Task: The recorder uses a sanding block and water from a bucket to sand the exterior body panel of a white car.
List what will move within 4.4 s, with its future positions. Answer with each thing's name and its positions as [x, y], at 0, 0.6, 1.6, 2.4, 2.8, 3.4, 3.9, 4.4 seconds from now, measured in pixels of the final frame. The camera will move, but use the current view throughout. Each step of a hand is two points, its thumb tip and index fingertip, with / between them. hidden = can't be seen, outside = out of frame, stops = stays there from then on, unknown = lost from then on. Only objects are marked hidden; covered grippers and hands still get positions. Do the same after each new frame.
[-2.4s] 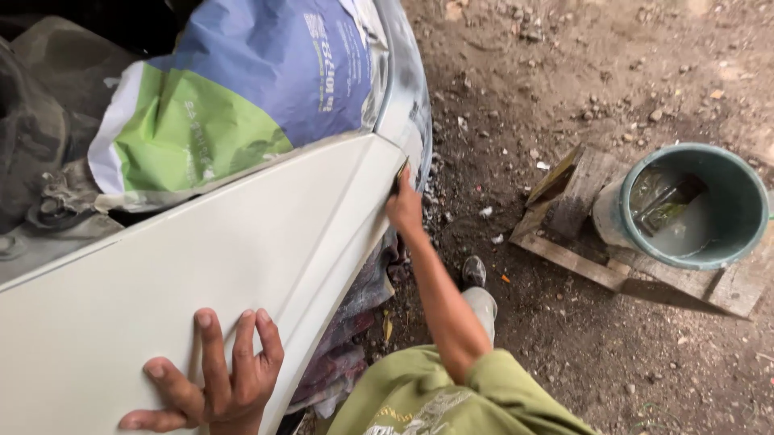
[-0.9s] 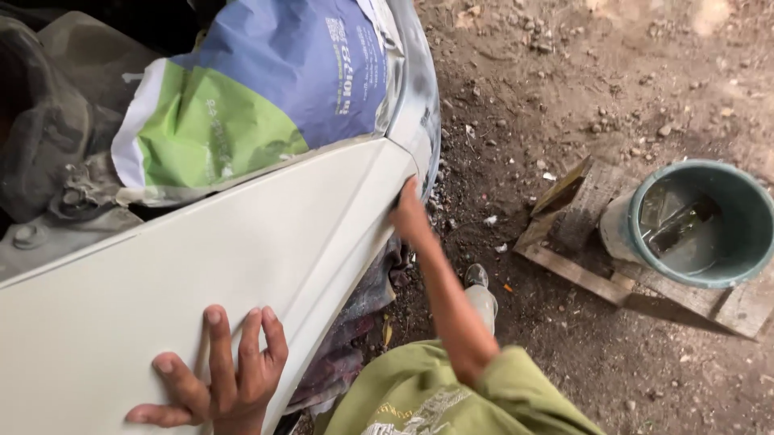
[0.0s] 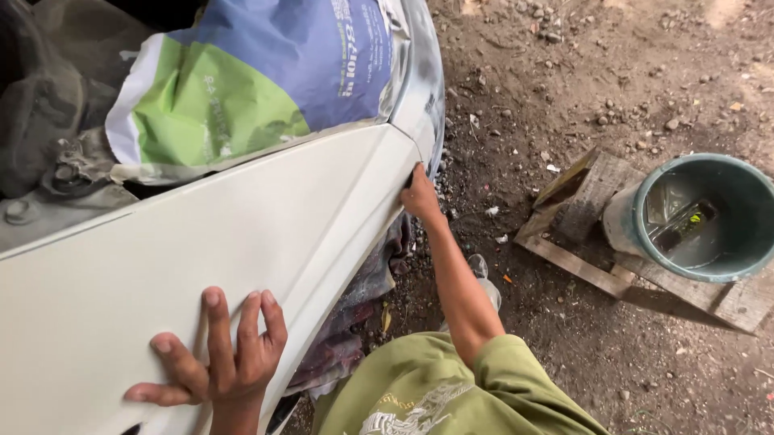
black and yellow sandpaper pad: [409, 180] [383, 205] [405, 178] [403, 182] [411, 165] stops
left hand: [258, 302]/[246, 309] [257, 300]/[245, 306] [254, 306]/[241, 309] [251, 306]/[239, 312] [253, 308]/[240, 310] [252, 305]/[239, 312] [253, 306]/[238, 309] [255, 316]/[223, 313]
right hand: [408, 188]/[421, 160] [386, 211]/[403, 173] [403, 194]/[422, 159] [403, 194]/[422, 157] [409, 179]/[425, 144] [405, 170]/[420, 149] [412, 179]/[415, 144] [405, 178]/[421, 150]

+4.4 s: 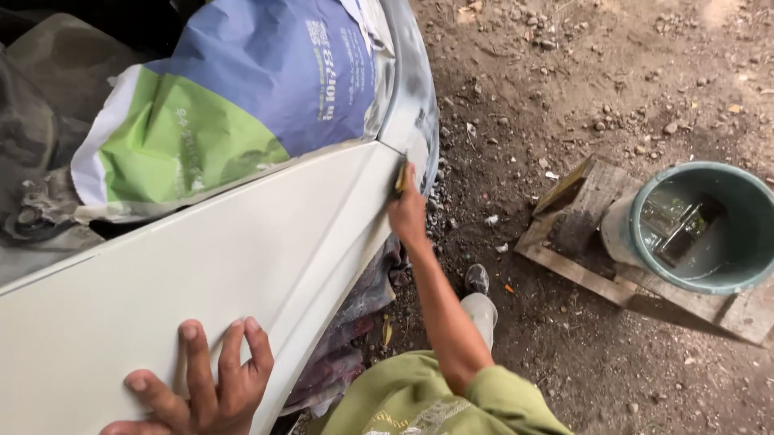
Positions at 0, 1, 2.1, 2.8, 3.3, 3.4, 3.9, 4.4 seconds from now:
black and yellow sandpaper pad: [400, 179] [398, 175] [375, 204] [367, 209] [388, 182] [367, 223] [395, 183] [401, 169]
left hand: [245, 339]/[211, 337] [240, 333]/[221, 337] [236, 333]/[218, 336] [235, 329]/[221, 337] [232, 324]/[217, 326] [234, 326]/[220, 327] [241, 332]/[227, 339] [241, 325]/[227, 338]
right hand: [398, 191]/[413, 163] [396, 195]/[409, 158] [378, 210]/[395, 181] [370, 219]/[383, 189] [384, 198]/[400, 164] [369, 227]/[382, 199] [392, 204]/[397, 181] [393, 192]/[407, 159]

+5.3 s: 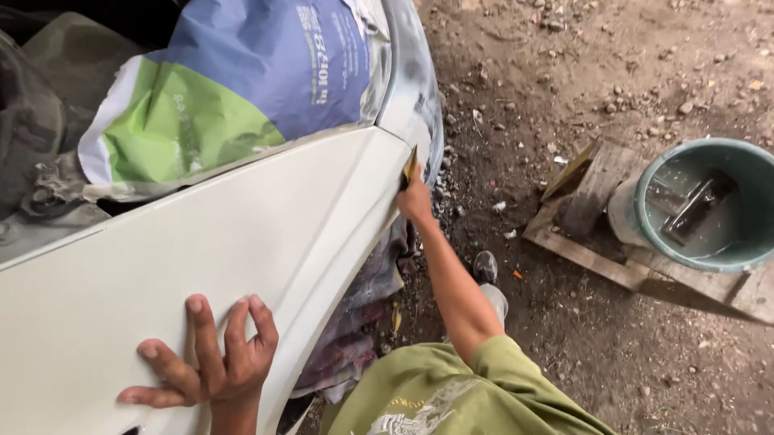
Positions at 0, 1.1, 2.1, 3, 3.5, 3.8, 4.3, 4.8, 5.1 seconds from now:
black and yellow sandpaper pad: [410, 167] [768, 200] [394, 167] [416, 167] [435, 184] [403, 170] [390, 192] [383, 201] [381, 197]
left hand: [247, 310]/[236, 318] [252, 330]/[238, 337] [194, 363]/[140, 375] [185, 341]/[153, 351] [182, 337]/[177, 344] [182, 333]/[153, 349] [195, 326]/[164, 339] [199, 329]/[169, 342] [191, 328]/[163, 345]
right hand: [405, 187]/[412, 157] [738, 192]/[734, 187] [395, 183]/[395, 171] [417, 185]/[419, 162] [439, 171]/[433, 168] [401, 176]/[409, 160] [389, 187]/[407, 157] [391, 202]/[408, 169] [387, 198]/[401, 165]

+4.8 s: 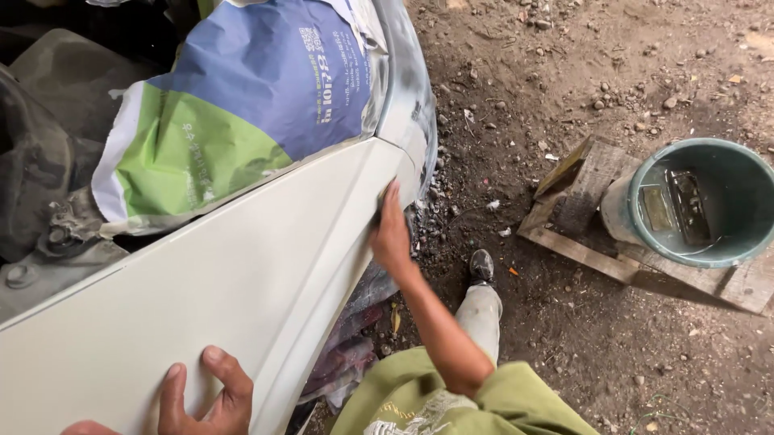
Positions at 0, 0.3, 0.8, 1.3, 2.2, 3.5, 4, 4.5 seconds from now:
black and yellow sandpaper pad: [380, 209] [378, 206] [405, 184] [395, 187] [399, 182] [387, 204] [391, 194] [403, 188]
left hand: [206, 356]/[177, 372] [198, 355]/[172, 376] [201, 358]/[173, 376] [201, 361]/[175, 376] [210, 365]/[183, 381] [201, 373]/[175, 388] stops
right hand: [388, 210]/[403, 176] [383, 206]/[396, 173] [400, 198]/[414, 166] [398, 193]/[409, 151] [404, 192]/[417, 150] [385, 212]/[402, 180] [393, 205]/[405, 181] [399, 203]/[416, 168]

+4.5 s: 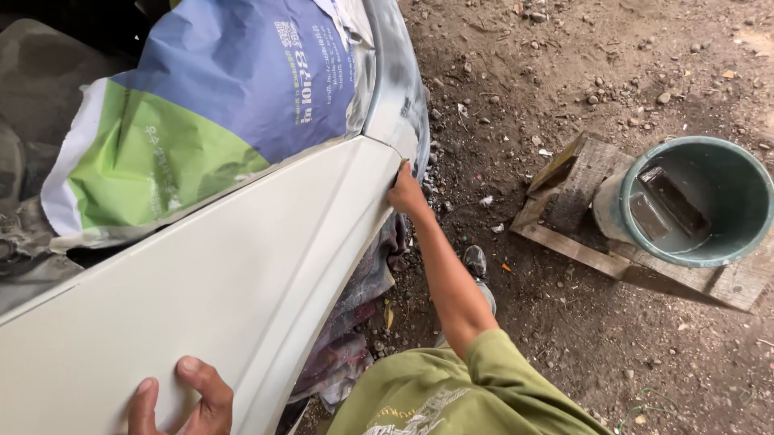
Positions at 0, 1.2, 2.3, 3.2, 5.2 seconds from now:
black and yellow sandpaper pad: [395, 178] [658, 206] hidden hidden [483, 256]
left hand: [179, 359]/[149, 376] [389, 218]/[396, 190] [320, 265]/[329, 235] [326, 267]/[329, 243] unknown
right hand: [391, 192]/[410, 157] [676, 196]/[670, 188] [365, 202]/[380, 172] [376, 189]/[388, 166] [481, 270]/[487, 264]

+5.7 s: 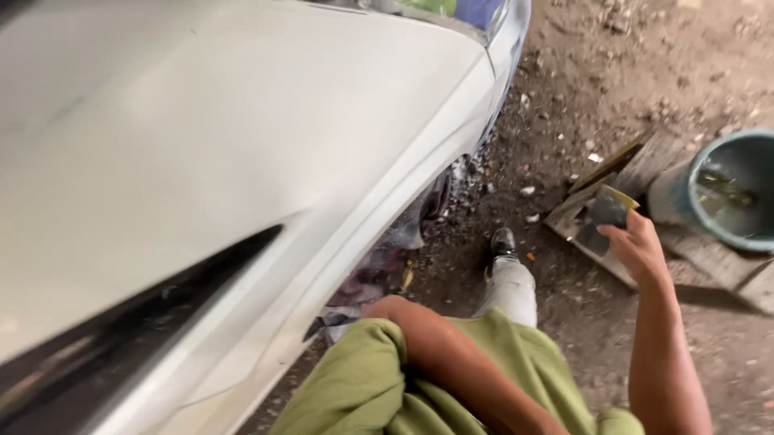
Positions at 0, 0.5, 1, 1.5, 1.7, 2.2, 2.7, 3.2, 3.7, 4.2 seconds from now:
black and yellow sandpaper pad: [606, 217] [692, 219] [596, 136] [475, 96] [475, 90] [471, 103] [482, 84] [482, 89] [516, 136] [476, 110]
right hand: [607, 226]/[611, 213] [691, 236]/[703, 227] [589, 141]/[582, 142] [465, 114]/[485, 91] [469, 109]/[490, 81] [471, 107]/[484, 81] [476, 102]/[490, 73] [471, 104]/[477, 98] [507, 134]/[514, 131] [471, 115]/[468, 108]

